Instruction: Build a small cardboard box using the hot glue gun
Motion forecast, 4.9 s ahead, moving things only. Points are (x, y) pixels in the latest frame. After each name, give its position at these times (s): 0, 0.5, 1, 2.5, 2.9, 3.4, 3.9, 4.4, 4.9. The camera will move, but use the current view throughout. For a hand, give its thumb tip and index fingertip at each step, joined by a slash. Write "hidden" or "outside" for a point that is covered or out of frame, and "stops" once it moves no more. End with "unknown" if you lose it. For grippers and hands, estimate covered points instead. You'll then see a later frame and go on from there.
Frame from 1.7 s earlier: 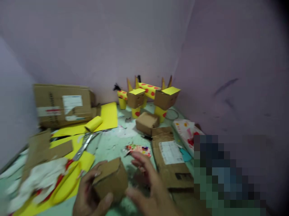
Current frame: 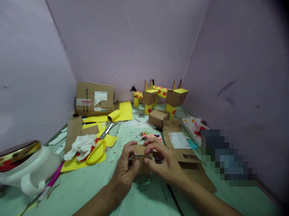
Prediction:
small cardboard box: (142, 159) (143, 160) (142, 159) (149, 151) (154, 144) (157, 140) stops
scissors with red and yellow handles: (100, 141) (100, 141) (100, 141) (92, 133) (104, 141) (132, 163) (133, 164) (132, 161) (127, 158)
left hand: (138, 159)/(138, 154) (139, 159)/(139, 152) (138, 158)/(137, 152) (93, 142)/(90, 133) (110, 141)/(109, 134) (132, 169)/(140, 152) (133, 167)/(143, 154) (132, 166)/(141, 157) (124, 162)/(134, 150)
right hand: (146, 159)/(147, 156) (146, 158)/(146, 154) (142, 165)/(141, 151) (147, 153)/(149, 141) (153, 145)/(154, 134) (155, 143)/(157, 132) (155, 143)/(157, 133) (156, 143)/(157, 133) (156, 140)/(159, 130)

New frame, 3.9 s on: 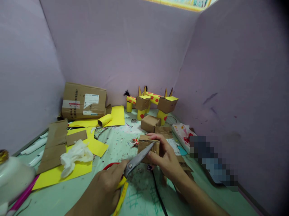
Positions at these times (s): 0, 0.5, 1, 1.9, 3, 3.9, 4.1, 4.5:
small cardboard box: (149, 149) (149, 149) (150, 148) (150, 148) (144, 154) (134, 170) (134, 170) (128, 167)
scissors with red and yellow handles: (123, 175) (122, 172) (117, 168) (117, 168) hidden (77, 153) stops
left hand: (123, 179)/(134, 164) (122, 177)/(132, 167) (113, 173)/(125, 159) (118, 171)/(126, 162) unknown
right hand: (147, 151)/(149, 140) (148, 151)/(150, 140) (149, 148)/(152, 138) (149, 148)/(152, 137) (143, 159)/(148, 145) (133, 183)/(137, 165) (132, 183)/(136, 165) (131, 195)/(134, 148)

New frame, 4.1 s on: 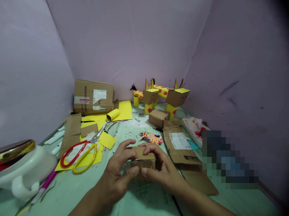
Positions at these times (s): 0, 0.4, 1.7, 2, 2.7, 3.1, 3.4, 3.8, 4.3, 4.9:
small cardboard box: (143, 161) (137, 158) (139, 168) (141, 171) (136, 160) (142, 160) (136, 158) (144, 151) (139, 152) (144, 148)
left hand: (137, 167)/(139, 162) (130, 160)/(126, 154) (132, 160)/(132, 139) (135, 162)/(134, 142) (133, 146)/(137, 146) (136, 155)/(129, 141) (133, 148)/(130, 144) (135, 161)/(129, 139) (139, 164)/(130, 138) (136, 155)/(132, 140)
right hand: (142, 173)/(145, 157) (142, 183)/(142, 141) (144, 195)/(138, 146) (145, 204)/(139, 151) (144, 178)/(139, 139) (145, 152)/(140, 142) (143, 166)/(140, 139) (151, 161)/(145, 138) (141, 170)/(143, 136) (140, 161)/(150, 136)

